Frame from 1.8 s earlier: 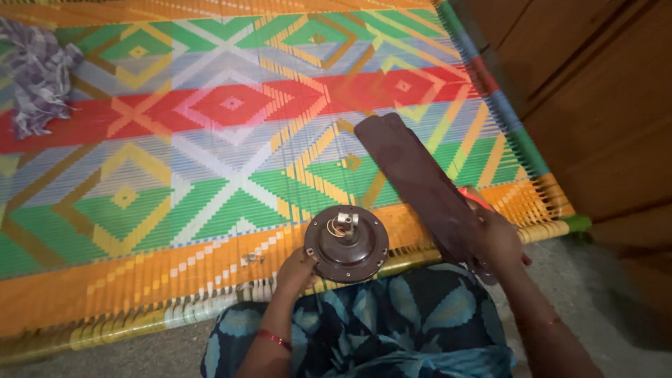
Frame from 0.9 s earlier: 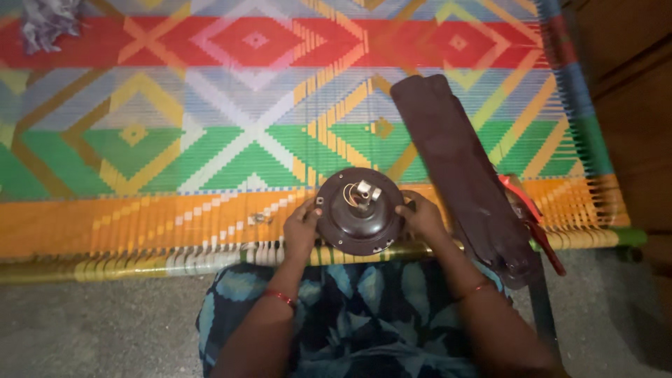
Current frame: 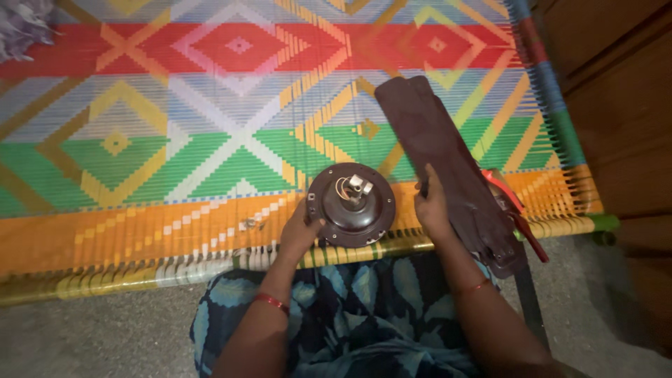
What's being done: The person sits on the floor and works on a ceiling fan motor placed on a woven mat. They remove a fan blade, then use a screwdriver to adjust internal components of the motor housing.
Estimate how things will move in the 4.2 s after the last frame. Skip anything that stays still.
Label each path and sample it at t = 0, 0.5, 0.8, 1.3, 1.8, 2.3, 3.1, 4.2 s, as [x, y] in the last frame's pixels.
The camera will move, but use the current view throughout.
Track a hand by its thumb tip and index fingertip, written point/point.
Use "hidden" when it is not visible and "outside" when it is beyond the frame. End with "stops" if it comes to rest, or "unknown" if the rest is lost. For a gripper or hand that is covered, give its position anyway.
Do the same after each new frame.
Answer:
black-handled screwdriver: [423, 189] [406, 216] [403, 211] [403, 199] [405, 197] [409, 193] [410, 196] [390, 202]
left hand: [324, 220]/[312, 193] [330, 226]/[306, 193] [333, 225]/[305, 192] [314, 211]/[296, 199] [321, 215]/[305, 198] [312, 210]/[298, 197] [313, 210]/[303, 200] [355, 222]/[346, 188]
right hand: [418, 193]/[427, 163] [395, 216]/[403, 195] [391, 220]/[398, 192] [389, 214]/[406, 176] [395, 205]/[406, 173] [401, 198]/[409, 177] [431, 174]/[432, 168] [386, 214]/[384, 201]

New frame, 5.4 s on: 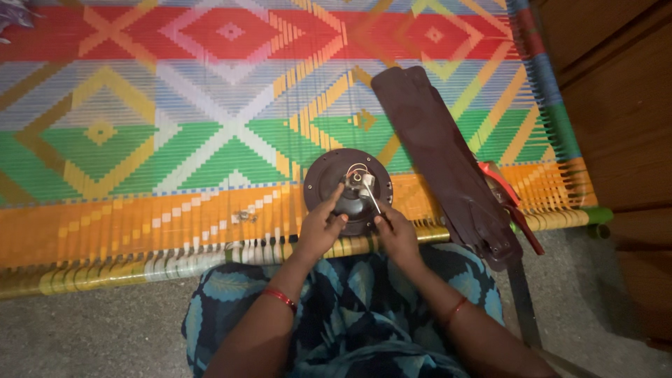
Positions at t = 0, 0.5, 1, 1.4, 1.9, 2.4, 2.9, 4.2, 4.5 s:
black-handled screwdriver: [379, 212] [373, 218] [369, 218] [369, 219] [366, 220] [364, 215] stops
right hand: [377, 217]/[377, 201] [370, 226]/[370, 208] [368, 225]/[367, 209] [368, 224]/[368, 211] [363, 225]/[356, 216] [370, 218]/[357, 215] [366, 217]/[363, 207] [366, 219]/[358, 213] [367, 217]/[358, 212]

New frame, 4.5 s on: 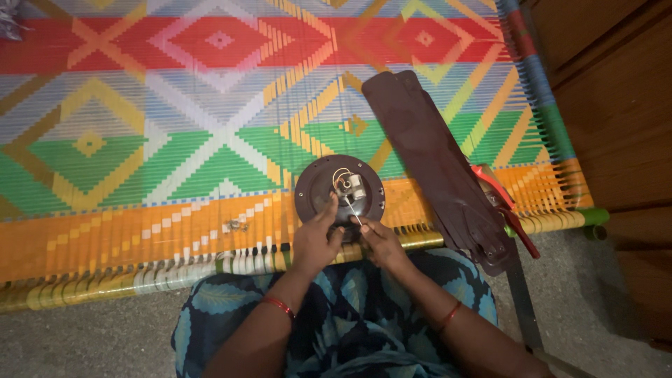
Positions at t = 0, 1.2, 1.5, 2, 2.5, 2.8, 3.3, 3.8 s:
left hand: [342, 227]/[335, 193] [339, 200]/[337, 185] [338, 200]/[336, 185] [337, 201]/[335, 184] [336, 200]/[333, 185] [336, 201]/[335, 184] [335, 209]/[332, 184] [350, 228]/[328, 192]
right hand: [363, 226]/[353, 221] [364, 230]/[360, 212] [366, 227]/[365, 208] [357, 230]/[352, 218] [363, 219]/[358, 212] [357, 225]/[354, 218] stops

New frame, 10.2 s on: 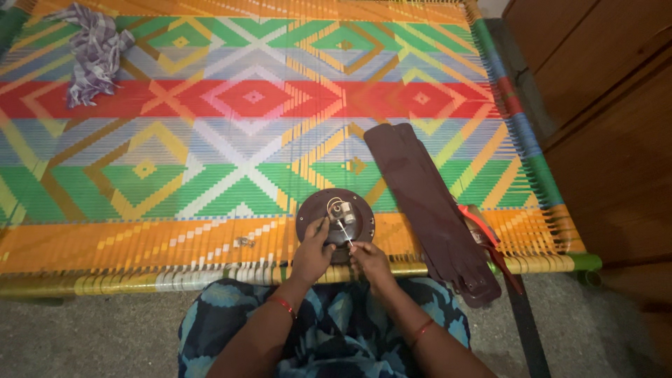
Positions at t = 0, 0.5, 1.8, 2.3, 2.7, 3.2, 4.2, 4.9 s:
black-handled screwdriver: [350, 243] [350, 246] [352, 247] [366, 236] [370, 231] [368, 230] [346, 253] [349, 252]
left hand: [333, 247]/[327, 218] [330, 244]/[325, 215] [322, 233]/[325, 215] [335, 231]/[336, 233] [335, 224]/[334, 226] [333, 225]/[337, 227] [336, 249]/[325, 214] [336, 248]/[326, 217]
right hand: [353, 248]/[350, 247] [352, 253]/[346, 250] [347, 251]/[350, 248] [366, 230]/[364, 230] [369, 225]/[369, 228] [367, 226]/[367, 227] [350, 259]/[341, 251] [357, 254]/[346, 248]

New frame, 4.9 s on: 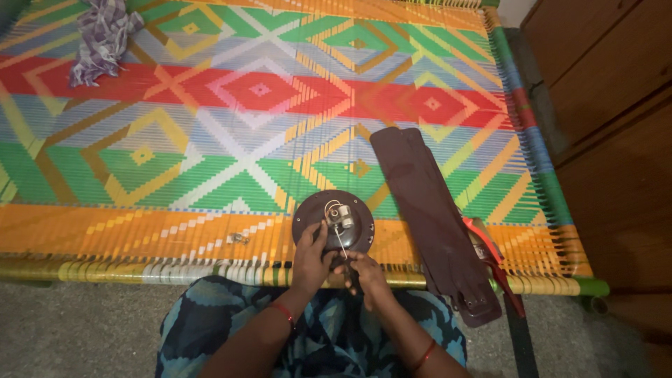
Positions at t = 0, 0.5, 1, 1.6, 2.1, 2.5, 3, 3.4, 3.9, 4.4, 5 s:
black-handled screwdriver: [346, 258] [347, 257] [348, 256] [347, 255] [346, 253] [348, 253] [348, 250] [349, 252] [351, 249] [371, 239] [364, 236]
left hand: [333, 253]/[325, 221] [333, 253]/[326, 220] [334, 253]/[325, 221] [333, 253]/[326, 221] [333, 253]/[326, 220] [334, 253]/[325, 221] [334, 253]/[325, 220] [335, 254]/[325, 220] [332, 249]/[320, 219] [326, 232]/[322, 230] [328, 228]/[325, 230]
right hand: [354, 261]/[343, 254] [356, 258]/[343, 253] [357, 259]/[345, 252] [357, 258]/[345, 252] [349, 259]/[342, 253] [344, 263]/[345, 251] [350, 254]/[344, 252] [344, 259]/[346, 253] [348, 260]/[354, 252] [363, 249]/[364, 243] [356, 233]/[353, 226]

